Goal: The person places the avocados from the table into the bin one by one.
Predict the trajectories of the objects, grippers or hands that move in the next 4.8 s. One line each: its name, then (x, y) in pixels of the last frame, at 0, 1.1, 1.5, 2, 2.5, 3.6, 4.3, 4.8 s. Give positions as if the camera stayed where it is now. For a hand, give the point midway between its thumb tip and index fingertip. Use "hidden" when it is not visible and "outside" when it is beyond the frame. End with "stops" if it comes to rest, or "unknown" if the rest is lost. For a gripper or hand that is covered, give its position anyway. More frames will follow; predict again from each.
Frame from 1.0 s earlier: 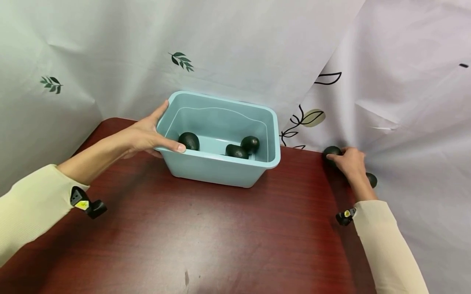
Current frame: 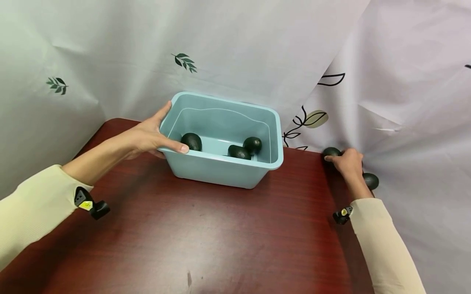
dark green avocado: (332, 155) (329, 154) (329, 151) (329, 147) (327, 139) (315, 128) (311, 123) (307, 120)
right hand: (333, 159) (331, 153) (331, 151) (329, 146) (327, 139) (314, 128) (311, 123) (307, 119)

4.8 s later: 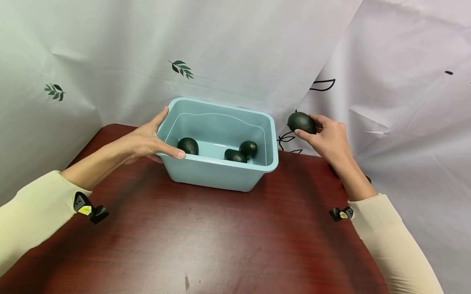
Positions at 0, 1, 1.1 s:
dark green avocado: (301, 123) (287, 117) (284, 117)
right hand: (301, 123) (285, 118) (282, 117)

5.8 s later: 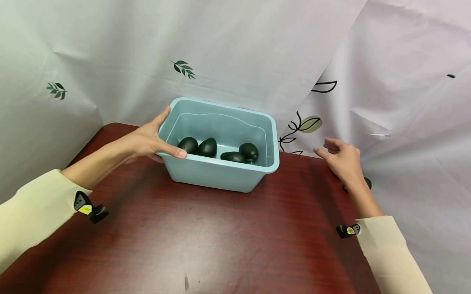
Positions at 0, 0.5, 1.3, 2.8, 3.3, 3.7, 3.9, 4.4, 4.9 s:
dark green avocado: (340, 168) (340, 168) (340, 168) (341, 167) (338, 165) (338, 165) (337, 165) (336, 165) (333, 161)
right hand: (319, 143) (329, 146) (341, 151) (344, 168) (342, 168) (342, 169) (341, 170) (337, 171) (331, 164)

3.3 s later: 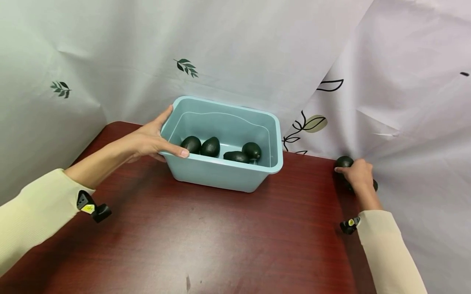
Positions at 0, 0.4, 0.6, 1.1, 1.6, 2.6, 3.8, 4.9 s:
dark green avocado: (344, 166) (343, 166) (343, 166) (341, 166) (338, 161) (331, 150) (314, 132) (302, 122)
right hand: (348, 168) (348, 169) (346, 171) (342, 172) (336, 164) (331, 148) (316, 132) (302, 123)

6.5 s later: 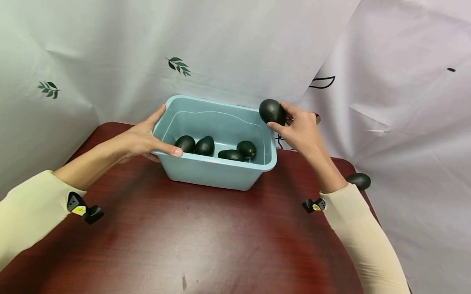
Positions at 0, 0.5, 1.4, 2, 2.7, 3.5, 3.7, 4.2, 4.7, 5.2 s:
dark green avocado: (272, 113) (260, 114) (227, 142) stops
right hand: (271, 113) (258, 115) (261, 121) (268, 122) (276, 125) (284, 132) (286, 133) (294, 136) (307, 141) (323, 145)

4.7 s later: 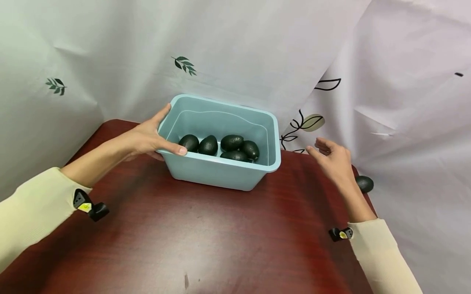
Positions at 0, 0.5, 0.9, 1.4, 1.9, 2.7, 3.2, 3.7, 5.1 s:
dark green avocado: (364, 185) (364, 185) (364, 185) (364, 185) (364, 185) (359, 185) (355, 183) (346, 179) (331, 169)
right hand: (311, 142) (327, 147) (343, 153) (359, 163) (368, 172) (364, 187) (358, 181) (347, 175) (329, 165)

